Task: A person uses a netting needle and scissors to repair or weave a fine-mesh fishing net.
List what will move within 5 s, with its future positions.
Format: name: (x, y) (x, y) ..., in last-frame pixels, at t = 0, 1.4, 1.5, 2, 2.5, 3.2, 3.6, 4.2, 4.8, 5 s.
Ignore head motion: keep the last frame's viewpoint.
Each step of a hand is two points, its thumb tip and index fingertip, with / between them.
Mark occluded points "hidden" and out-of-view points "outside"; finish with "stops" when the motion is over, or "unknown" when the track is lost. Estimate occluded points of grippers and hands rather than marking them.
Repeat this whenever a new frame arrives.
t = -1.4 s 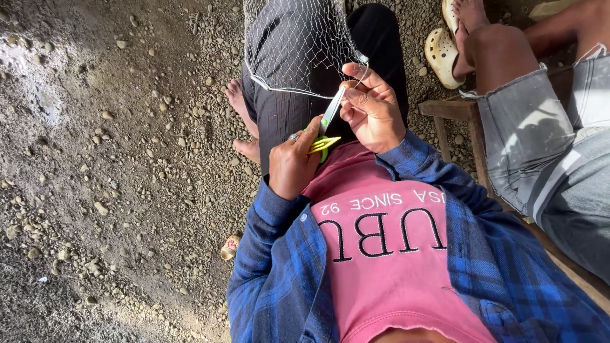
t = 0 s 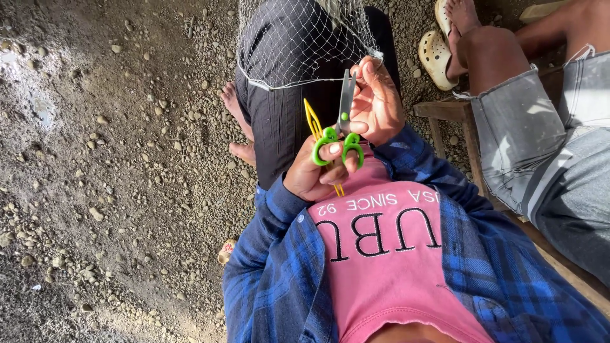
green-handled scissors: (341, 129) (338, 122) (339, 120) (311, 163) (309, 175) (306, 193) (307, 187) stops
yellow netting needle: (323, 146) (323, 143) (324, 141) (303, 167) (308, 185) (309, 177) (318, 108) (324, 94) (297, 110) (302, 109)
left hand: (339, 147)/(363, 127) (336, 134)/(361, 120) (337, 133)/(362, 119) (300, 172)/(299, 158) (309, 190)/(313, 178) (312, 181)/(313, 170) (314, 119)/(312, 102) (317, 103)/(322, 90) (290, 120)/(290, 100) (295, 118)/(294, 100)
right hand: (369, 66)/(366, 64) (366, 65)/(363, 65) (367, 65)/(364, 65) (366, 63)/(364, 61) (353, 64)/(342, 60) (364, 61)/(357, 61) (363, 67)/(359, 70) (364, 69)/(357, 72) (344, 77)/(341, 74) (349, 69)/(349, 68)

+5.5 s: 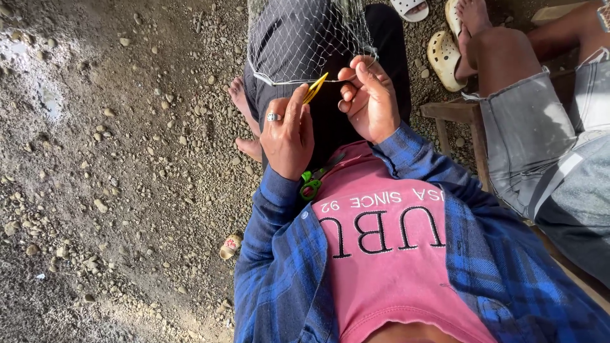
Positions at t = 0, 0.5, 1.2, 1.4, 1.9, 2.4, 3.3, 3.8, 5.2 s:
yellow netting needle: (308, 96) (319, 166) (317, 178) (316, 177) (322, 96) (323, 92) (427, 174) (437, 185) (478, 240)
left hand: (303, 105)/(303, 86) (324, 170)/(322, 156) (322, 184)/(319, 172) (324, 184)/(319, 170) (308, 109)/(314, 90) (320, 94)/(331, 78) (428, 180)/(440, 173) (428, 183)/(447, 180) (470, 231)/(497, 239)
right hand: (359, 63)/(355, 66) (362, 72)/(363, 68) (370, 67)/(372, 65) (371, 66)/(371, 63) (361, 71)/(359, 73) (364, 77)/(359, 76) (362, 79)/(358, 76) (363, 77)/(356, 79) (353, 74)/(353, 75)

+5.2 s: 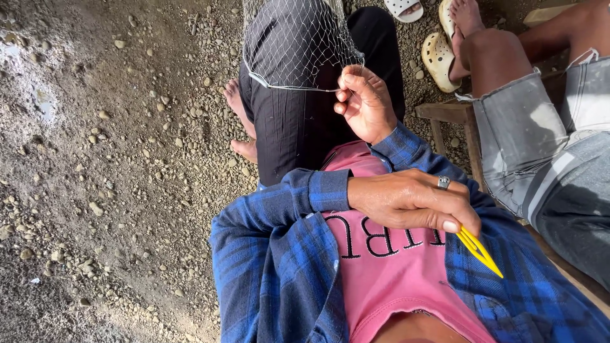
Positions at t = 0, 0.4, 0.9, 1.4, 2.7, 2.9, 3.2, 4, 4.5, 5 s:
yellow netting needle: (467, 238) (469, 236) (407, 137) (311, 109) (358, 100) (382, 112) (328, 96) (338, 145) (259, 147) (339, 176)
left hand: (459, 229)/(485, 237) (461, 226)/(491, 236) (374, 146)/(394, 139) (288, 121)/(304, 109) (360, 101)/(352, 93) (366, 104)/(376, 96) (308, 94)/(322, 87) (344, 142)/(350, 134) (267, 169)/(270, 154) (328, 180)/(344, 164)
right hand: (344, 74)/(345, 75) (342, 75)/(344, 73) (346, 81)/(345, 81) (342, 103)/(338, 100) (346, 102)/(341, 94) (346, 103)/(339, 86) (346, 91)/(339, 91) (341, 97)/(339, 98) (338, 103)/(336, 101) (328, 115)/(327, 113)

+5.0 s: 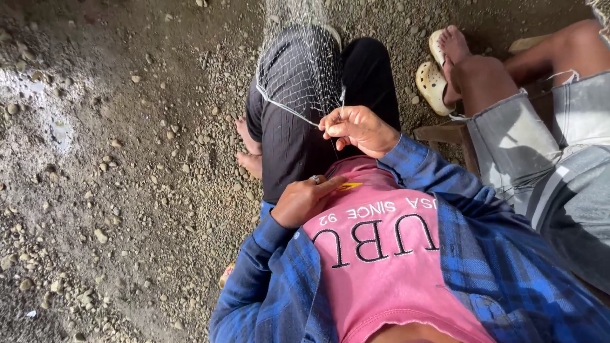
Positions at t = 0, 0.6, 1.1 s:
yellow netting needle: (341, 188) (301, 172) (300, 206)
white fine-mesh fishing net: (301, 65) (294, 52) (275, 64)
left hand: (331, 192)/(346, 176) (304, 176)/(304, 163) (311, 214)/(303, 202)
right hand: (329, 131)/(328, 129) (336, 104)/(337, 104) (304, 136)/(303, 136)

